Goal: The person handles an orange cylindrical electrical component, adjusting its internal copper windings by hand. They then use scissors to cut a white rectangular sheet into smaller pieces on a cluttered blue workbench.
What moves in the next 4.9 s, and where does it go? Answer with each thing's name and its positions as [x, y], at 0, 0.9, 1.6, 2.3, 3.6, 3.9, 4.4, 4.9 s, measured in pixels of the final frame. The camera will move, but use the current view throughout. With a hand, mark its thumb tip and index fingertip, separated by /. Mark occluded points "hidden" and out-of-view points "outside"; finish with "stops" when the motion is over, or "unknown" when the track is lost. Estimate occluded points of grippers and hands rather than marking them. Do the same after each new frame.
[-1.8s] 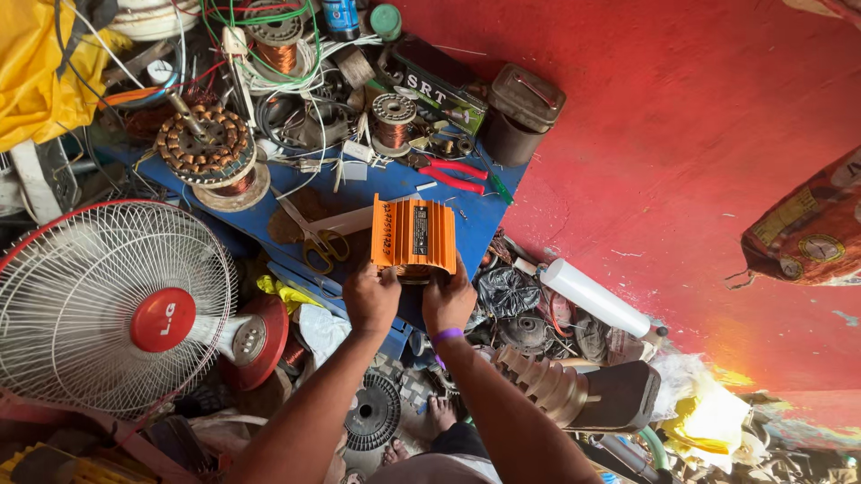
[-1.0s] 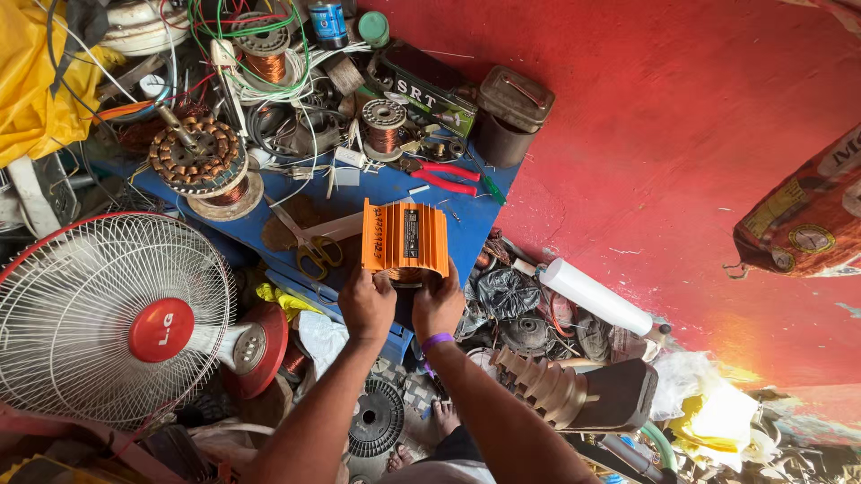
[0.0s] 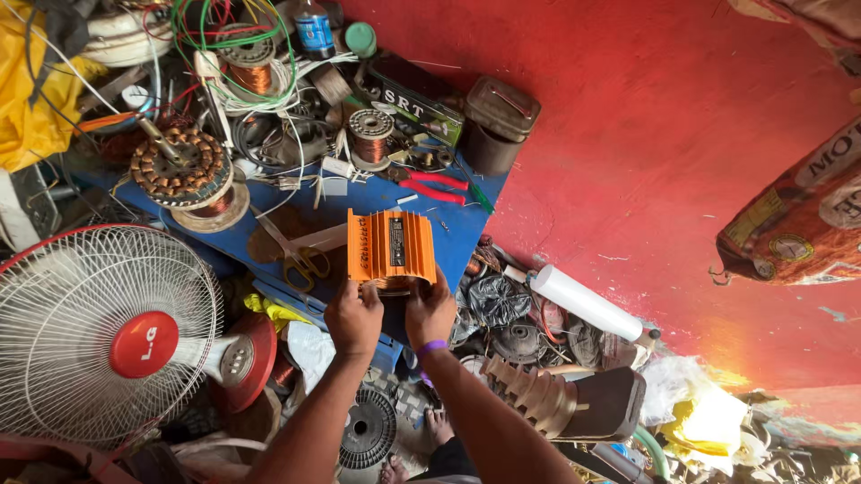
left hand: [369, 285]/[363, 287] [374, 286]/[362, 278] [367, 285]/[362, 285] [349, 246]/[340, 216] [374, 292]/[377, 275] [370, 292]/[370, 275] [370, 290]/[369, 267] [361, 282]/[367, 266]
right hand: [410, 284]/[430, 267] [387, 284]/[428, 263] [415, 291]/[433, 271] [415, 255]/[413, 260] [394, 286]/[384, 265] [400, 291]/[383, 272] stops

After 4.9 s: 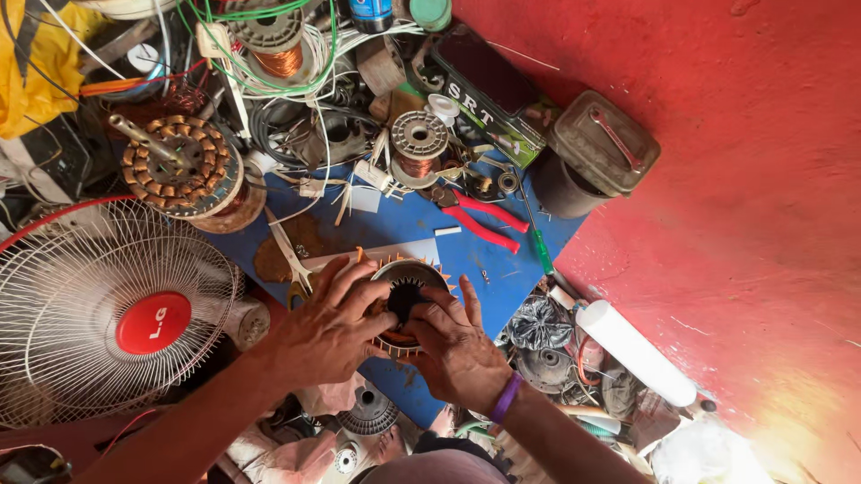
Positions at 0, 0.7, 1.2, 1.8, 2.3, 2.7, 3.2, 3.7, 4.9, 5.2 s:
orange finned motor housing: [408, 301] [413, 306] [435, 338] [448, 375] [380, 368] [420, 348] [429, 341] [427, 345] [428, 337] [423, 336]
left hand: [374, 341]/[384, 322] [371, 316]/[362, 290] [395, 320]/[412, 298] [454, 389]/[480, 404] [363, 416]/[360, 395] [396, 406]/[401, 365] [390, 391]/[408, 371] [399, 410]/[407, 366] [356, 379]/[386, 340] [378, 389]/[376, 377]
right hand: [418, 364]/[405, 333] [463, 314]/[449, 257] [416, 390]/[425, 289] [392, 379]/[414, 293] [372, 383]/[349, 358] [425, 412]/[418, 371] [424, 409]/[416, 369] [447, 414]/[426, 373] [414, 380]/[410, 367] [416, 384]/[411, 371]

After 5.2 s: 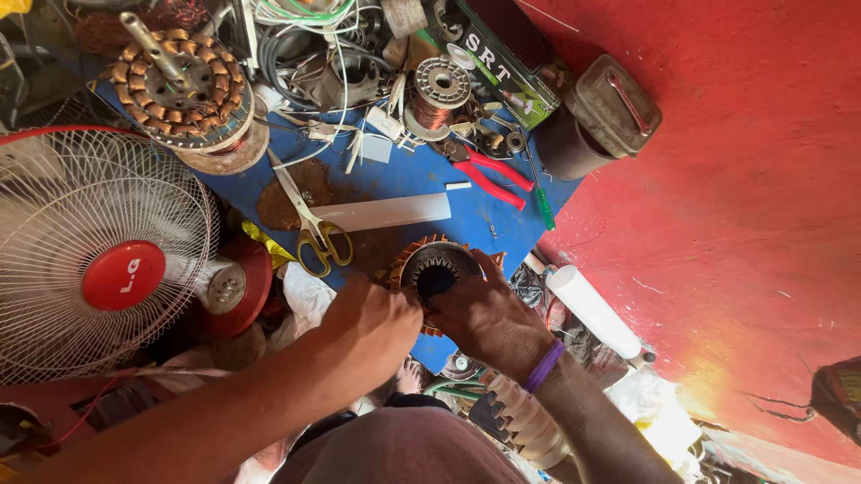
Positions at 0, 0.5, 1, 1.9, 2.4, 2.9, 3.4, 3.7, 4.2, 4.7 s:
left hand: [389, 334]/[387, 323] [393, 332]/[386, 319] [388, 318]/[395, 317] [416, 346]/[419, 321] [399, 355]/[412, 327] [408, 355]/[423, 321] [408, 354]/[422, 318] [401, 354]/[416, 320] [403, 353]/[415, 321] [400, 346]/[411, 314]
right hand: [433, 325]/[427, 314] [438, 330]/[410, 314] [446, 336]/[420, 325] [452, 344]/[438, 323] [452, 340]/[444, 320] [455, 340]/[444, 315] [453, 339]/[432, 325] [451, 345]/[440, 333] [452, 346]/[440, 321] [437, 354]/[435, 326]

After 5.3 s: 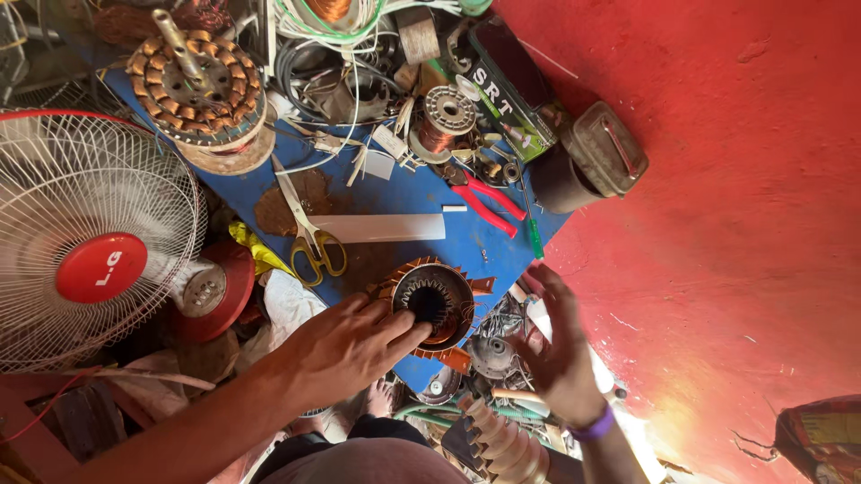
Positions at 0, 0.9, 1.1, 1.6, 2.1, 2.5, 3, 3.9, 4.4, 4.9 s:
left hand: [384, 356]/[419, 323] [312, 332]/[330, 325] [314, 339]/[320, 339] [327, 361]/[330, 354] [330, 360]/[335, 343] [446, 356]/[438, 343] [444, 344]/[441, 330] [442, 344]/[442, 340] [442, 355]/[445, 347] [346, 368]/[345, 353]
right hand: [503, 339]/[530, 277] [498, 335]/[463, 322] [496, 331]/[469, 317] [482, 318]/[458, 316] [505, 314]/[463, 307] [507, 316]/[470, 312] [486, 319]/[469, 311] [482, 316]/[470, 318] [470, 336]/[458, 333] [483, 364]/[451, 345]

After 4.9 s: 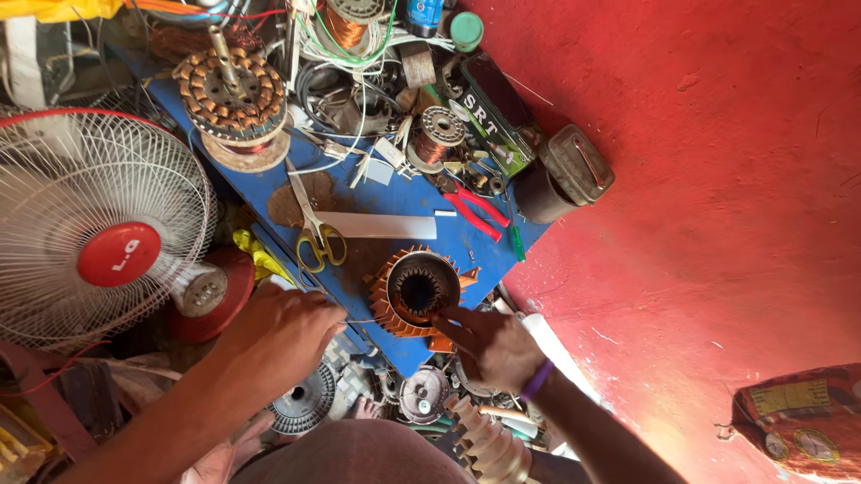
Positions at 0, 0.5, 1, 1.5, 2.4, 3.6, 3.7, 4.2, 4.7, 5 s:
orange finned motor housing: [417, 292] [435, 285] [435, 285] [435, 285] [433, 284] [419, 290] stops
left hand: [343, 330]/[342, 318] [356, 308]/[346, 318] [387, 248]/[393, 226] [391, 281]/[394, 270] [389, 312]/[389, 305] [348, 307]/[352, 298] [348, 311]/[351, 298] [367, 337]/[353, 266] [423, 358]/[366, 279] [438, 365]/[361, 278]
right hand: [465, 342]/[436, 320] [388, 336]/[383, 307] [399, 295]/[388, 294] [401, 300]/[394, 292] [394, 318]/[411, 293] [405, 322]/[400, 304] [406, 329]/[397, 305] [404, 317]/[399, 309] [455, 315]/[456, 283] [464, 291]/[461, 272]

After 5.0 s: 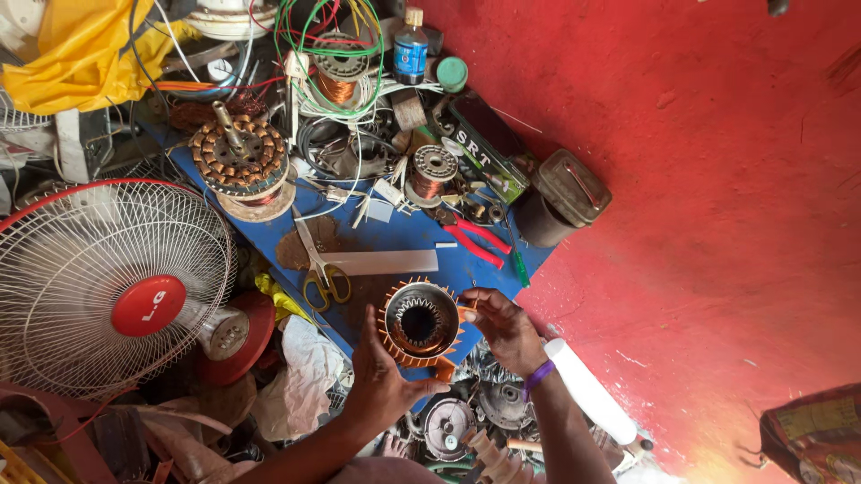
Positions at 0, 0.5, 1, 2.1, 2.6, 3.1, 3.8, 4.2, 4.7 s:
orange finned motor housing: [420, 323] [428, 336] [467, 303] [458, 255] stops
white rectangular sheet: [379, 262] [379, 262] [379, 262] [376, 230] [378, 227] [359, 243] [266, 249] [234, 257] [253, 282]
yellow-handled scissors: [318, 265] [318, 265] [318, 265] [318, 265] [318, 265] [318, 265] [351, 350] [372, 320] [375, 266]
left hand: [446, 390]/[367, 310] [399, 284]/[407, 287] [483, 251]/[468, 269] [360, 248]/[359, 217] [358, 234]/[354, 225] [372, 234]/[369, 211] [294, 285]/[296, 272] [286, 273]/[287, 248] [334, 305]/[331, 277]
right hand: [466, 316]/[462, 298] [469, 311]/[470, 313] [511, 304]/[514, 303] [499, 295]/[498, 293] [395, 426]/[398, 406] [327, 376]/[322, 348] [385, 355]/[370, 358] [366, 363]/[386, 319] [367, 302]/[391, 277]

